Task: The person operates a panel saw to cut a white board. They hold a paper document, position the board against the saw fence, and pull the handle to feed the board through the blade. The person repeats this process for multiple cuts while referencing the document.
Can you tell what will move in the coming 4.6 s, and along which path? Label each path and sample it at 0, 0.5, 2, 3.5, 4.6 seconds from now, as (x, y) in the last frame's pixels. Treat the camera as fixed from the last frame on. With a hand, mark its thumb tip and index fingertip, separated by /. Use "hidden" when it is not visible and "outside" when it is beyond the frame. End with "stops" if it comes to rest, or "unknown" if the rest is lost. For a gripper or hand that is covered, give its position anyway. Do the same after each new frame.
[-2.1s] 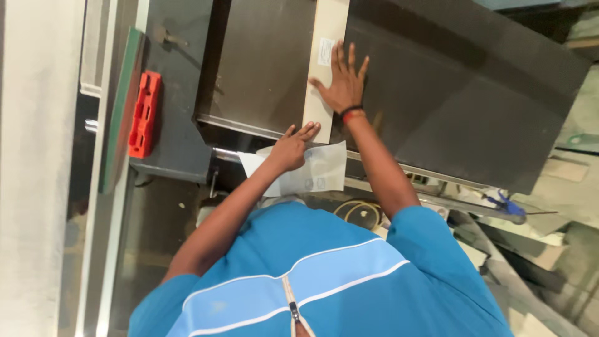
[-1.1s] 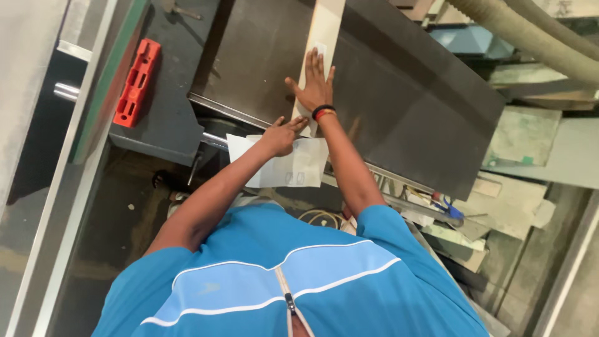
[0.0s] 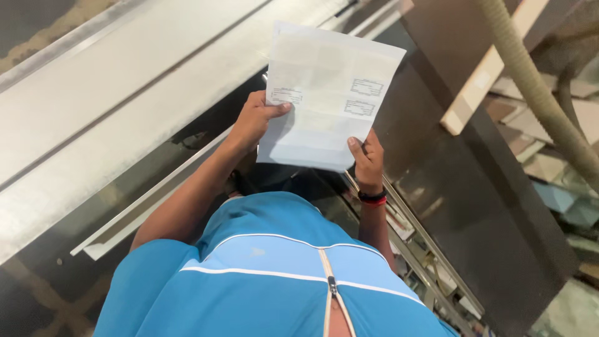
white paper label sheet: (328, 98) (271, 91) (225, 97) (233, 91) (221, 101)
left hand: (289, 105)/(295, 101) (233, 106)/(239, 95) outside outside/(237, 308) (68, 139)/(38, 83)
right hand: (351, 140)/(352, 123) (306, 129)/(306, 115) (270, 135)/(268, 115) (274, 132)/(273, 111) (267, 146)/(265, 127)

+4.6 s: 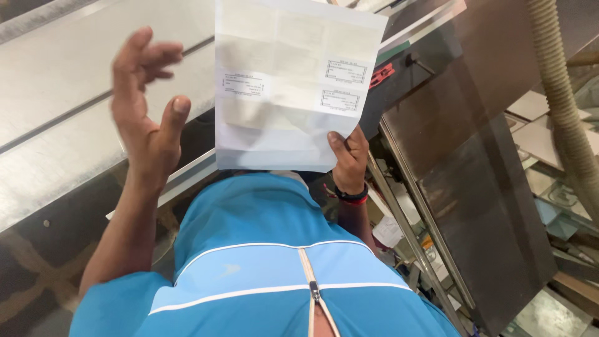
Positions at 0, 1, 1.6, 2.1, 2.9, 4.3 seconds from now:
white paper label sheet: (292, 82) (233, 85) (228, 106) (212, 104) (200, 98) (203, 99)
left hand: (187, 107)/(153, 39) (199, 115)/(200, 112) (202, 130)/(193, 120) (191, 130)/(183, 127) (181, 127)/(168, 127) (183, 129)/(175, 136)
right hand: (332, 135)/(332, 115) (281, 114)/(274, 106) (263, 108)/(260, 101) (248, 100)/(248, 95) (240, 97)/(239, 94) (240, 90)/(255, 92)

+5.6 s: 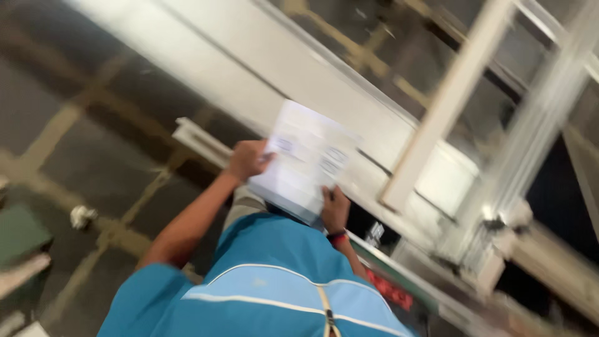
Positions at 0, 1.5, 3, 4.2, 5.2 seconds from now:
white paper label sheet: (304, 159) (314, 159) (317, 158) (309, 140) (312, 148)
left hand: (274, 153)/(268, 150) (285, 152)/(291, 143) (297, 145)/(300, 140) (286, 128)/(291, 125) (295, 129)/(299, 126)
right hand: (323, 187)/(327, 195) (334, 189)/(330, 194) (342, 181)/(339, 191) (351, 188)/(345, 181) (338, 180)/(343, 172)

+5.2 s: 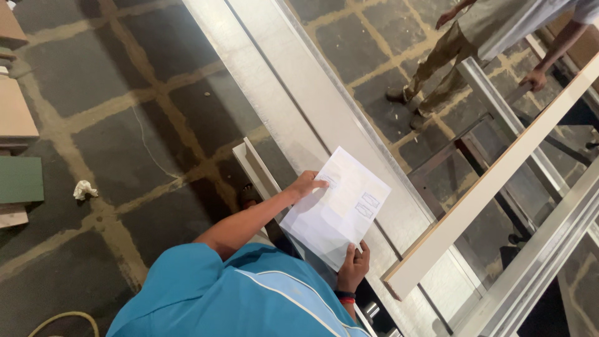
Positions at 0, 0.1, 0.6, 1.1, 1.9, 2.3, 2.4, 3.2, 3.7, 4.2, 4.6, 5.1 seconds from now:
white paper label sheet: (337, 206) (337, 207) (335, 209) (334, 209) (334, 207) (335, 209) (334, 208) (329, 208) (316, 211) (317, 211) (315, 208) (313, 206)
left hand: (329, 184)/(332, 183) (329, 185)/(332, 184) (329, 189)/(331, 185) (329, 189)/(330, 185) (329, 189)/(330, 184) (329, 189)/(328, 186) (329, 190)/(329, 187) (318, 192)/(318, 187) (302, 195)/(302, 191) (301, 196)/(301, 192) (298, 197)/(297, 193) (295, 195)/(295, 191)
right hand: (352, 245)/(358, 240) (351, 246)/(359, 240) (350, 246)/(357, 242) (349, 246)/(356, 241) (349, 246)/(356, 242) (348, 247)/(356, 243) (348, 248)/(356, 244) (344, 248)/(349, 246) (334, 254)/(343, 247) (333, 255)/(342, 248) (331, 255)/(340, 249) (324, 255)/(334, 247)

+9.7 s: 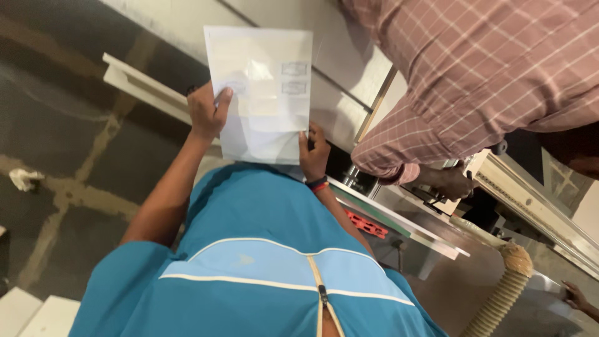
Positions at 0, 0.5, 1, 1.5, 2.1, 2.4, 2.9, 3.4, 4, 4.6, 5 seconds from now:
white paper label sheet: (261, 95) (262, 96) (263, 96) (262, 97) (260, 97) (260, 97) (261, 97) (258, 96) (250, 89) (283, 148) (295, 159)
left hand: (229, 88)/(228, 84) (226, 81)/(226, 82) (228, 81)/(227, 82) (228, 86)/(228, 86) (228, 86)/(227, 88) (228, 86)/(227, 88) (228, 86)/(226, 87) (228, 89)/(226, 85) (224, 90)/(222, 76) (281, 163)/(284, 159) (286, 181)/(297, 163)
right hand: (302, 133)/(307, 123) (300, 131)/(305, 120) (301, 130)/(306, 120) (301, 134)/(306, 124) (300, 136)/(306, 125) (301, 135)/(306, 124) (301, 135)/(306, 124) (299, 136)/(304, 126) (312, 151)/(317, 140) (302, 257)/(283, 251) (288, 231)/(280, 220)

